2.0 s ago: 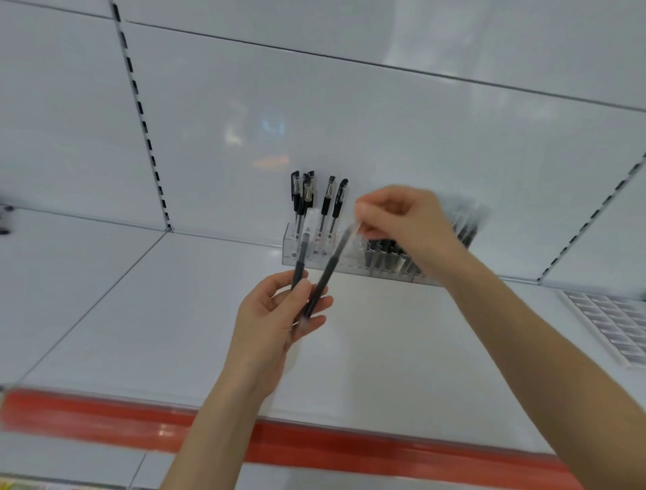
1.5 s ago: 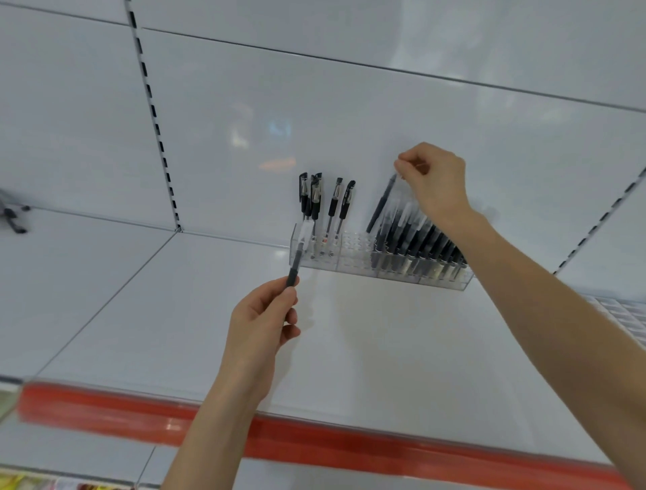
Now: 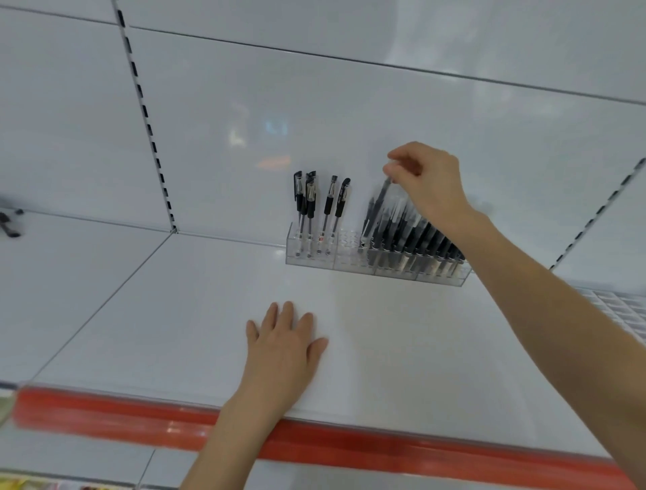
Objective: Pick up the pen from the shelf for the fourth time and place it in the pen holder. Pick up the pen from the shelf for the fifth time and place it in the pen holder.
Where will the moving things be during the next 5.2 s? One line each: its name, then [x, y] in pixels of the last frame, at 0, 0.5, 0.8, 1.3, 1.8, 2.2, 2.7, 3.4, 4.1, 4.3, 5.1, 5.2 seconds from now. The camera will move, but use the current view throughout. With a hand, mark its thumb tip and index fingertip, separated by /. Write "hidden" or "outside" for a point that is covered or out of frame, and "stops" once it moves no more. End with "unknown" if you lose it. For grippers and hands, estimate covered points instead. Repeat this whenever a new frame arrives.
black pen with clear cap: [380, 204] [376, 200] [381, 199] [375, 206] [374, 229] hidden hidden hidden hidden hidden hidden hidden
left hand: [321, 334]/[309, 316] [320, 334]/[307, 319] [321, 333]/[308, 316] [320, 333]/[309, 312] [321, 333]/[310, 312] [311, 347]/[287, 316] outside outside outside outside outside outside
right hand: [388, 164]/[387, 156] [383, 157]/[377, 151] [389, 158]/[384, 150] [379, 170]/[374, 163] [378, 188]/[374, 180] [374, 273]/[361, 241] outside/[57, 489] outside outside outside outside outside

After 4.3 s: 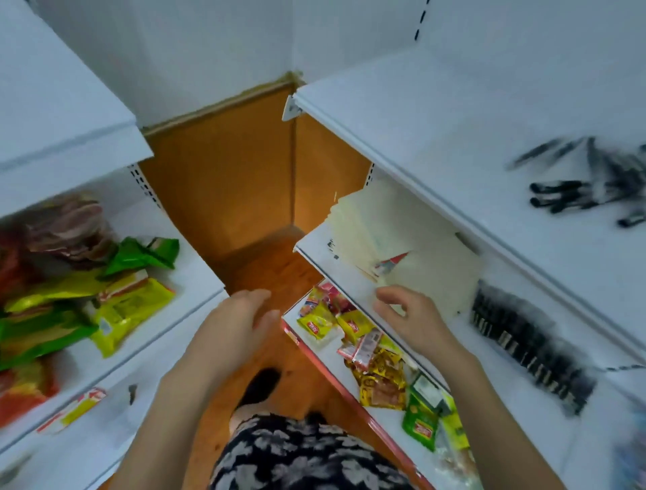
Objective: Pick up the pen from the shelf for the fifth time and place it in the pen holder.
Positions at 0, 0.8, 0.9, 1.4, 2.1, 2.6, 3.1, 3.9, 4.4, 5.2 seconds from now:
bunch of black pens: [585, 184] [585, 184] [585, 184] [574, 186] [572, 179] [558, 142] [620, 177] outside outside outside
black pen with clear cap: hidden hidden hidden hidden hidden [645, 198] outside hidden hidden hidden
left hand: [277, 302]/[271, 280] [482, 148]/[488, 131] [526, 158]/[516, 137] [639, 190]/[570, 149] [575, 180]/[581, 170] [598, 126]/[595, 126] outside unknown
right hand: [375, 301]/[373, 289] [588, 187]/[581, 183] outside outside [645, 210]/outside outside outside unknown

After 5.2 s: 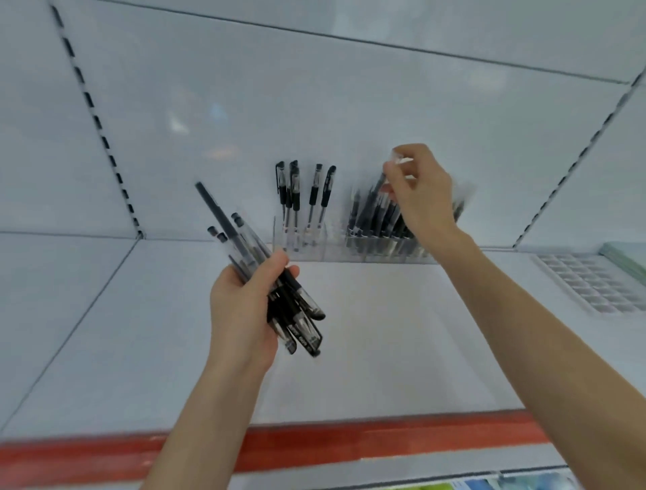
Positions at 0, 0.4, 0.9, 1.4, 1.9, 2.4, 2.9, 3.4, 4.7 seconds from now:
bunch of black pens: [268, 283] [285, 295] [294, 286] [295, 275] [264, 297] [262, 300] [313, 303] [303, 315] [291, 323]
black pen with clear cap: [378, 194] [372, 214] [370, 219] [370, 219] hidden hidden hidden hidden hidden
clear pen with black grip: hidden hidden [308, 265] [311, 253] [359, 175] [311, 206] [322, 208] stops
black pen with clear cap: hidden hidden hidden hidden hidden [265, 277] [323, 275] [356, 240] [350, 183]
left hand: [284, 249]/[281, 250] [293, 260]/[289, 262] [309, 256]/[300, 253] [310, 243]/[302, 242] [272, 266]/[274, 262] [271, 273]/[273, 269] [328, 274]/[330, 267] [320, 282]/[319, 280] [301, 284]/[305, 277]
right hand: [390, 159]/[389, 153] [371, 177]/[372, 166] [368, 179]/[362, 184] [337, 301]/[339, 298] [371, 144]/[371, 134] [319, 171]/[314, 175] [307, 239]/[304, 231] [373, 211]/[366, 202] [360, 147]/[358, 131]

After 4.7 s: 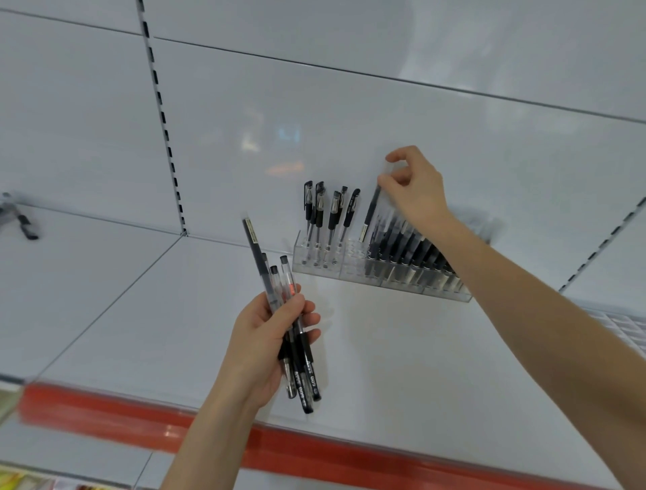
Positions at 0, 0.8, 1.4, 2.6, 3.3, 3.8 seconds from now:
bunch of black pens: [288, 328] [287, 323] [289, 315] [297, 320] [300, 316] [301, 314]
black pen with clear cap: [371, 207] [368, 220] [363, 230] hidden hidden hidden
left hand: [303, 294]/[308, 288] [301, 290]/[307, 284] [304, 282]/[306, 278] [315, 288]/[315, 283] [316, 282]/[316, 278] [316, 282]/[317, 278]
right hand: [384, 174]/[385, 159] [381, 185]/[377, 185] [369, 192]/[368, 197] [391, 171]/[388, 173] [378, 172]/[379, 176] [382, 172]/[382, 177]

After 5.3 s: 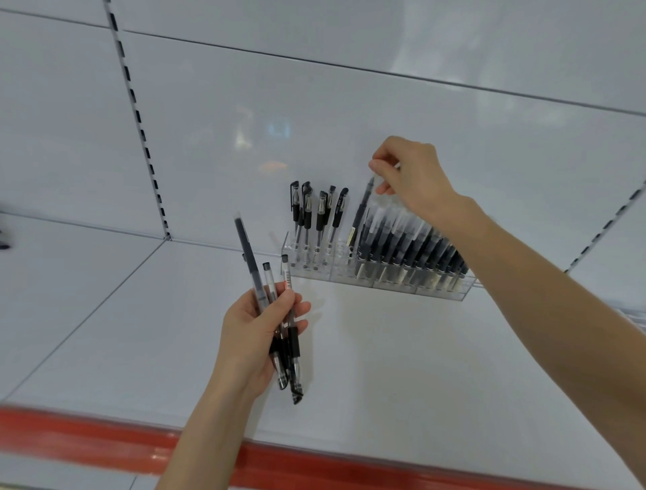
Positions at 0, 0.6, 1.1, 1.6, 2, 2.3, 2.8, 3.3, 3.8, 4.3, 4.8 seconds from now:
bunch of black pens: [277, 323] [282, 316] [294, 307] [269, 324] [253, 328] [251, 331] [255, 325] [252, 324] [251, 323] [241, 324] [220, 323]
black pen with clear cap: [361, 210] [355, 232] [354, 235] [353, 237] hidden hidden hidden hidden hidden hidden hidden
clear pen with black grip: [291, 318] [296, 316] [325, 293] [331, 275] [351, 220] [344, 203] [338, 201] [329, 225] [329, 225] [329, 225] hidden
clear pen with black grip: hidden hidden hidden hidden [264, 343] [262, 345] [269, 339] [266, 336] [315, 266] [304, 283] [299, 206]
black pen with clear cap: hidden hidden hidden hidden [228, 252] [226, 259] [231, 264] [228, 262] [252, 265] [242, 267] [222, 269]
left hand: [292, 290]/[292, 286] [298, 283]/[298, 279] [316, 279]/[320, 277] [295, 289]/[295, 292] [269, 274]/[274, 280] [269, 285]/[270, 287] [271, 292]/[277, 284] [269, 291]/[269, 288] [283, 305]/[286, 306] [273, 294]/[273, 299] [239, 288]/[244, 301]
right hand: [375, 157]/[375, 164] [350, 192]/[360, 198] [339, 230]/[339, 225] [355, 250]/[349, 244] [347, 225]/[347, 215] [346, 203]/[347, 199] [342, 199]/[344, 201] [325, 234]/[319, 235] [347, 219]/[346, 214] [298, 282]/[295, 270] [297, 202]/[301, 209]

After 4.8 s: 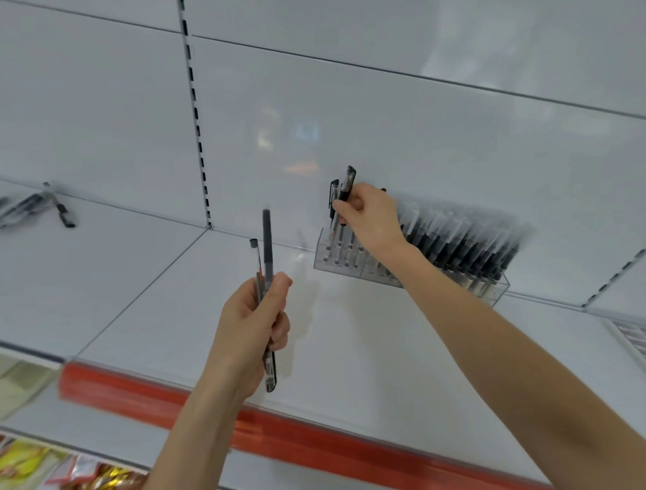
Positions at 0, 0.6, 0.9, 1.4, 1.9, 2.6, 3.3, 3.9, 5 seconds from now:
bunch of black pens: [266, 305] [296, 303] hidden hidden hidden hidden hidden hidden hidden
clear pen with black grip: [342, 202] [335, 225] stops
black pen with clear cap: [268, 257] [314, 255] [354, 250] [367, 280] [406, 207] [391, 236] [393, 243] stops
clear pen with black grip: hidden [288, 315] [303, 312] [314, 310] [314, 312] [329, 309] [394, 217] [356, 204] [354, 231]
left hand: [285, 274]/[288, 287] [316, 285]/[325, 279] [328, 281]/[339, 281] [337, 270]/[351, 284] [319, 281]/[335, 274] [317, 277]/[295, 241] [341, 309]/[321, 282] [330, 347]/[312, 312] [326, 330]/[306, 318]
right hand: [337, 200]/[340, 206] [336, 216]/[335, 209] [371, 220]/[381, 205] [368, 280]/[366, 272] [414, 176]/[417, 167] [401, 200]/[397, 202] [425, 198]/[431, 190] [364, 169]/[363, 159] [400, 267]/[394, 259]

